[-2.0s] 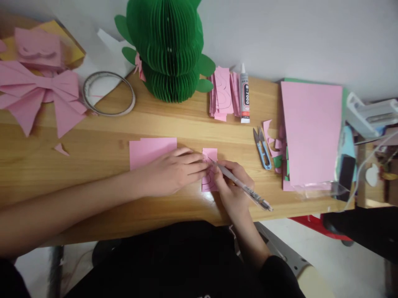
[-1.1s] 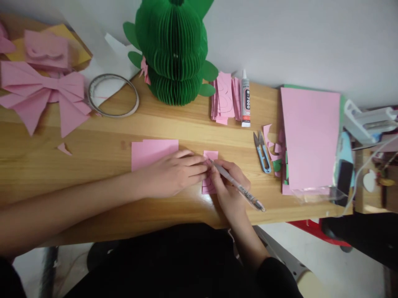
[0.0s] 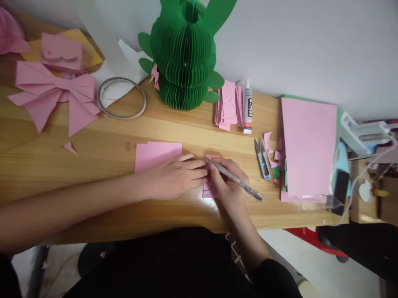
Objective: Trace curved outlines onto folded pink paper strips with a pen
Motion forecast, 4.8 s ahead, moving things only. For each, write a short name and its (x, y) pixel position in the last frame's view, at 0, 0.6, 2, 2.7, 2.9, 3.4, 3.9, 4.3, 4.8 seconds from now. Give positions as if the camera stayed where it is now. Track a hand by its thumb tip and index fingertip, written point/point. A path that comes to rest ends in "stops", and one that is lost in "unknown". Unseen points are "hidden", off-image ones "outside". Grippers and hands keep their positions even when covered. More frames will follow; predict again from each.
clear pen: (235, 180) (235, 177) (239, 210) (218, 223) (222, 218) (241, 195) (241, 191) (242, 186) (241, 186)
right hand: (212, 165)/(208, 161) (212, 166)/(209, 160) (225, 186)/(224, 174) (214, 196)/(209, 188) (218, 192)/(210, 185) (219, 179)/(213, 175) (220, 177)/(213, 174) (217, 175)/(210, 175) (215, 176)/(210, 175)

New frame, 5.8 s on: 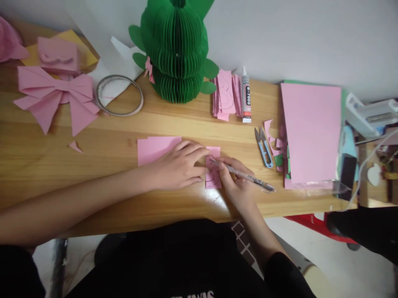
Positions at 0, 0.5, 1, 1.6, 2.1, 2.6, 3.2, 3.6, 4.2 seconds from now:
clear pen: (243, 175) (239, 172) (250, 178) (243, 188) (236, 179) (239, 183) (243, 184) (232, 211) (230, 207)
left hand: (203, 178)/(202, 174) (202, 177)/(203, 174) (202, 176)/(204, 173) (201, 174)/(204, 171) (202, 174)/(202, 173) (203, 172)/(201, 173) (202, 172)/(201, 173) (203, 174)/(208, 170) (196, 204)/(203, 185)
right hand: (219, 165)/(213, 161) (215, 162)/(208, 157) (226, 165)/(219, 160) (224, 176)/(217, 168) (217, 167)/(211, 161) (217, 168)/(212, 163) (223, 169)/(217, 161) (216, 194)/(213, 178) (218, 186)/(216, 177)

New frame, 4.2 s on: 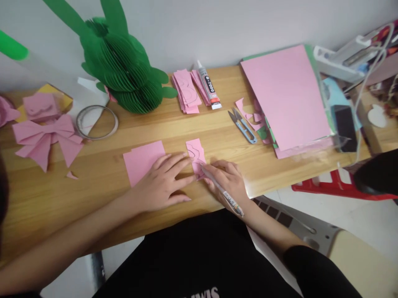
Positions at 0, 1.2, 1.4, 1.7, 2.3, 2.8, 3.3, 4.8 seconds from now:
clear pen: (221, 190) (223, 174) (222, 173) (223, 173) (225, 175) (232, 178) stops
right hand: (205, 175)/(203, 167) (202, 166)/(195, 166) (202, 166)/(195, 166) (202, 166)/(195, 165) (203, 165)/(197, 166) (209, 167)/(204, 170) (211, 170)/(206, 174) (209, 171)/(204, 174)

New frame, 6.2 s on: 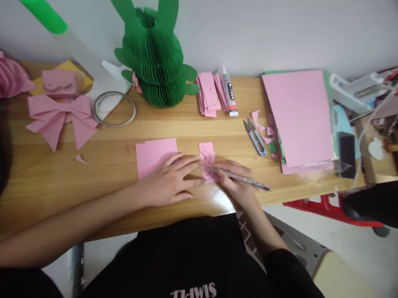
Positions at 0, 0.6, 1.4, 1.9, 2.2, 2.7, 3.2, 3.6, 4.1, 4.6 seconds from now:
clear pen: (239, 177) (230, 201) (242, 175) (241, 169) (241, 172) (242, 176) (244, 180) (243, 180) (243, 190) (241, 198)
left hand: (195, 193)/(203, 181) (198, 197)/(200, 182) (203, 199)/(201, 183) (202, 198)/(201, 183) (201, 197)/(202, 183) (201, 197)/(203, 182) (201, 197)/(205, 182) (201, 197)/(205, 182) (201, 195)/(204, 181) (202, 193)/(204, 181)
right hand: (217, 170)/(209, 167) (213, 184)/(208, 172) (222, 166)/(215, 165) (218, 164)/(211, 163) (218, 166)/(211, 164) (220, 168)/(214, 166) (222, 169)/(217, 169) (221, 169)/(216, 169) (222, 174)/(218, 174) (223, 178)/(216, 178)

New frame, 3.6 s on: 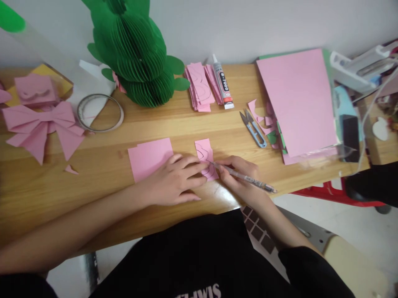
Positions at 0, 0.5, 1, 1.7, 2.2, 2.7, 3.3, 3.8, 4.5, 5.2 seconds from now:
clear pen: (244, 176) (245, 187) (242, 195) (244, 189) (243, 199) (241, 199) (240, 207) (238, 208) (236, 207) (240, 197)
right hand: (220, 167)/(214, 167) (222, 172)/(217, 172) (222, 176)/(216, 176) (222, 174)/(217, 172) (223, 177)/(217, 178) (222, 177)/(217, 177) (222, 183)/(216, 184) (219, 187)/(213, 187) (214, 188)/(208, 188) (215, 186)/(209, 185)

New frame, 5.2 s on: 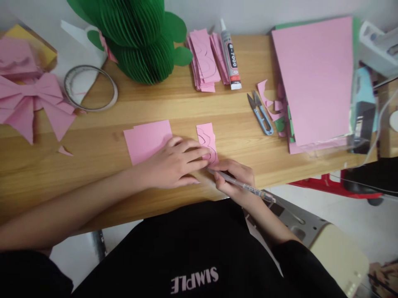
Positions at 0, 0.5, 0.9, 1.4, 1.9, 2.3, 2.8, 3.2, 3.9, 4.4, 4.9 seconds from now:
clear pen: (241, 185) (246, 182) (250, 178) (255, 176) (251, 179) (252, 177) (255, 173) (254, 173) (231, 192) (224, 193) (227, 142)
curved pink paper template: (205, 147) (205, 147) (205, 147) (205, 147) (205, 147) (205, 147) (205, 147) (205, 147) (193, 149) (185, 156) (178, 160)
folded pink paper strip: (208, 145) (208, 145) (208, 145) (208, 145) (208, 145) (208, 145) (208, 145) (208, 145) (197, 147) (192, 149) (191, 150)
left hand: (200, 176)/(207, 163) (201, 176)/(208, 162) (202, 177)/(208, 161) (202, 178)/(209, 161) (201, 178)/(209, 161) (202, 179)/(209, 162) (202, 179)/(208, 161) (202, 178)/(208, 162) (192, 176)/(197, 166) (186, 181)/(188, 169) (182, 160)/(180, 153)
right hand: (216, 173)/(210, 171) (219, 171)/(213, 171) (223, 167)/(219, 168) (228, 164)/(222, 165) (224, 167)/(219, 168) (224, 166)/(219, 167) (227, 161)/(222, 162) (228, 161)/(222, 162) (213, 178)/(210, 163) (207, 184)/(199, 171) (207, 136)/(201, 129)

